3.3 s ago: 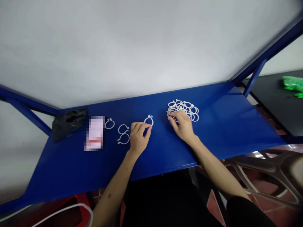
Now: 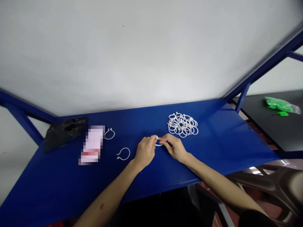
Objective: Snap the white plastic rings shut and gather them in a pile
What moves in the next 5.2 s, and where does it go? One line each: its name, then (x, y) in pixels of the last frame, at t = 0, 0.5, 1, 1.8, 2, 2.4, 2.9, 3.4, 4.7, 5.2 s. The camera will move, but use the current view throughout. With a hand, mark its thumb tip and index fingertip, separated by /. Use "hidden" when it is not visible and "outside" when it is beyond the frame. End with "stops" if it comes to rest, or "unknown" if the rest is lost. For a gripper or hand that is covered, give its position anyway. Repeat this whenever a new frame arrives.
white plastic ring: (159, 141) (183, 125) hidden hidden hidden hidden hidden hidden hidden hidden
white plastic ring: (125, 154) (125, 154) (125, 154) (154, 137) (154, 136) (153, 140) (190, 117) hidden hidden hidden
white plastic ring: (109, 134) (109, 134) (109, 134) (109, 134) (109, 134) (109, 134) (109, 134) hidden (153, 137) (153, 139)
left hand: (155, 140)/(159, 138) (152, 138)/(154, 134) (123, 148)/(125, 146) (152, 135)/(149, 131) (151, 133)/(151, 133) (149, 137)/(152, 140) (133, 129)/(132, 123) (126, 127)/(123, 124) (151, 133)/(149, 132) (151, 136)/(152, 134)
right hand: (161, 142)/(159, 142) (176, 122)/(175, 123) (182, 113)/(181, 114) (156, 136)/(154, 130) (157, 134)/(154, 129) (157, 141)/(154, 142) (189, 114)/(188, 112) (193, 114)/(193, 117) (156, 138)/(156, 134) (157, 141)/(156, 142)

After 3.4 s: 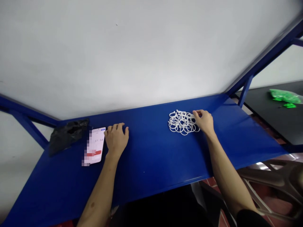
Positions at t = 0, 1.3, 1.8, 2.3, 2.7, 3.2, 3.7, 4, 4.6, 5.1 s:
white plastic ring: hidden (153, 136) (154, 138) (190, 115) (190, 115) hidden hidden hidden hidden hidden
white plastic ring: hidden hidden hidden hidden hidden hidden hidden hidden (179, 125) (169, 131)
left hand: (126, 127)/(124, 124) (151, 132)/(150, 131) (152, 135)/(153, 133) (151, 135)/(148, 127) (150, 135)/(148, 127) (150, 136)/(148, 127) (151, 136)/(149, 127) (150, 136)/(149, 127) (151, 136)/(149, 127) (155, 136)/(155, 131)
right hand: (194, 111)/(194, 114) (156, 136)/(156, 133) (158, 139)/(157, 141) (189, 112)/(189, 111) (188, 112)/(186, 113) (160, 137)/(157, 135) (160, 137)/(157, 135) (172, 123)/(176, 112) (178, 122)/(177, 116) (169, 127)/(166, 125)

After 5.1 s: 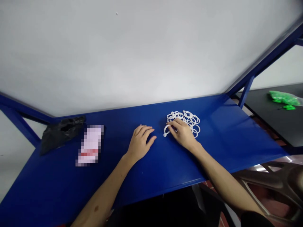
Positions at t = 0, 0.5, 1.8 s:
white plastic ring: (169, 130) (156, 136) (152, 137)
left hand: (154, 135)/(155, 130) (148, 134)/(155, 132) (148, 131)/(151, 130)
right hand: (169, 126)/(166, 124) (160, 139)/(158, 139) (156, 143)/(154, 144)

